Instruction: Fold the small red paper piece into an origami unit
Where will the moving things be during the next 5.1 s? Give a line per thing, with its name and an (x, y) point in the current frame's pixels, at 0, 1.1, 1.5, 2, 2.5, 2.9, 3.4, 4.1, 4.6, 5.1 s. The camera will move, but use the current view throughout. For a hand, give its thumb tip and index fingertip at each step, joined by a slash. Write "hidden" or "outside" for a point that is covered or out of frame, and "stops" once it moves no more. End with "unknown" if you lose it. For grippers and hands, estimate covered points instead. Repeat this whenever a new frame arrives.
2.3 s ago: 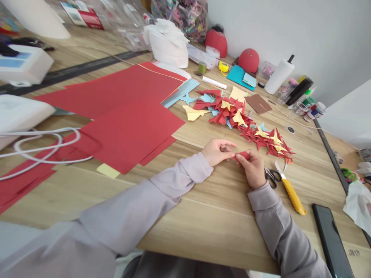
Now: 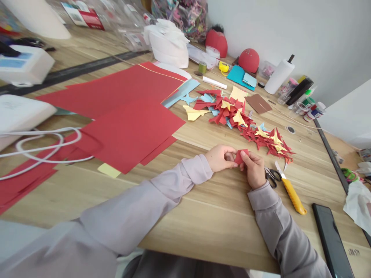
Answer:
left hand: (239, 167)/(241, 160) (239, 164)/(242, 156) (240, 164)/(241, 154) (241, 163)/(241, 156) (241, 153)/(241, 149) (238, 155)/(240, 146) (237, 153)/(238, 147) (241, 156)/(237, 150) (240, 157)/(236, 150) (239, 153)/(236, 149)
right hand: (242, 152)/(240, 164) (235, 156)/(238, 161) (243, 151)/(240, 164) (239, 152)/(238, 161) (236, 156)/(236, 159) (233, 158)/(234, 159) (239, 155)/(239, 149) (238, 156)/(237, 153) (239, 154)/(237, 156) (242, 154)/(239, 158)

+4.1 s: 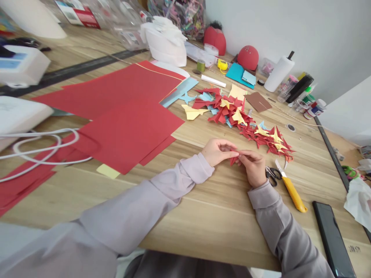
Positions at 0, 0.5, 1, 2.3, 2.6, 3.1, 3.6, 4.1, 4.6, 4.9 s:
left hand: (240, 155)/(237, 149) (240, 156)/(235, 149) (239, 152)/(236, 148) (241, 154)/(236, 149) (240, 155)/(237, 145) (239, 149)/(235, 146) (239, 149)/(235, 147) (240, 154)/(242, 151) (239, 147)/(234, 154) (239, 157)/(235, 155)
right hand: (238, 155)/(237, 152) (239, 153)/(237, 155) (241, 153)/(239, 156) (241, 152)/(241, 158) (244, 150)/(242, 158) (237, 155)/(238, 153) (240, 152)/(239, 156) (245, 150)/(244, 152) stops

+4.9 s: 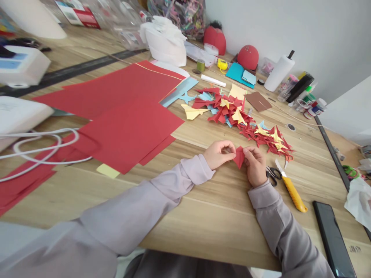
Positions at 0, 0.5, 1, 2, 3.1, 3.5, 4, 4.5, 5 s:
left hand: (239, 156)/(235, 155) (235, 154)/(235, 153) (234, 149)/(232, 148) (237, 154)/(238, 156) (239, 151)/(237, 148) (239, 156)/(238, 148) (238, 159)/(238, 149) (236, 157)/(237, 148) (235, 155)/(235, 150)
right hand: (244, 150)/(244, 152) (238, 154)/(238, 155) (240, 157)/(240, 152) (243, 152)/(241, 151) stops

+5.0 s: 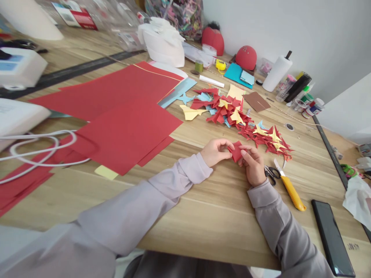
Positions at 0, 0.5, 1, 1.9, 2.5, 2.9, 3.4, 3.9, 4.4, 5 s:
small folded red paper piece: (237, 152) (237, 151) (237, 148) (237, 154) (237, 153) (236, 154) (235, 156) (234, 159) stops
left hand: (234, 155)/(234, 150) (233, 157)/(234, 150) (236, 152)/(232, 147) (237, 153)/(236, 150) (231, 151)/(237, 149) (233, 151)/(234, 151) (232, 152)/(236, 153) (235, 151)/(236, 155) (237, 152)/(239, 153) (235, 146)/(237, 145)
right hand: (242, 151)/(240, 148) (239, 153)/(239, 147) (238, 153)/(241, 141) (238, 154)/(239, 150) (237, 154)/(237, 152) (236, 154)/(236, 153) (238, 154)/(239, 151) (235, 155)/(237, 156) (232, 157)/(235, 157) (232, 156)/(236, 157)

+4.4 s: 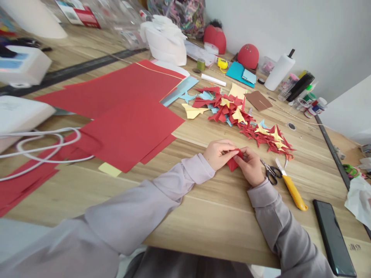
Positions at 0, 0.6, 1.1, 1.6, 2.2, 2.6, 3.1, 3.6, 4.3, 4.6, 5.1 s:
small folded red paper piece: (235, 161) (234, 159) (234, 161) (239, 156) (238, 156) (240, 157) (240, 157) (240, 155) (241, 155) (241, 156) (242, 153)
left hand: (239, 151)/(240, 152) (237, 145)/(239, 144) (240, 152)/(242, 153) (237, 145)/(240, 150) (238, 147)/(237, 156) (240, 148)/(239, 157) (239, 148)/(237, 159) (239, 146)/(238, 154) (243, 153)/(239, 153) (243, 155)/(236, 154) (242, 152)/(239, 150)
right hand: (234, 155)/(237, 156) (234, 155)/(237, 156) (233, 156)/(236, 156) (238, 153)/(242, 153) (237, 153)/(241, 153) (239, 154)/(243, 154) (239, 155)/(241, 155) (241, 153)/(243, 152) (241, 153)/(243, 152) (240, 153)/(242, 152) (243, 151)/(244, 150)

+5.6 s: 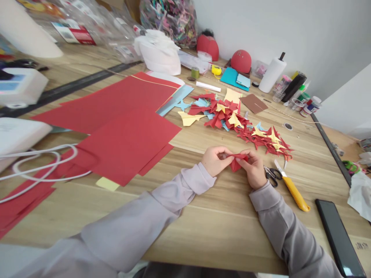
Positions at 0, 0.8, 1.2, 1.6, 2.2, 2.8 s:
small folded red paper piece: (237, 161) (234, 165) stops
left hand: (234, 158)/(234, 157) (240, 160)/(239, 161) (242, 163)/(241, 157) (240, 159)/(245, 157) (238, 156)/(239, 158) (238, 157)/(240, 158)
right hand: (237, 159)/(240, 156) (231, 163)/(234, 161) stops

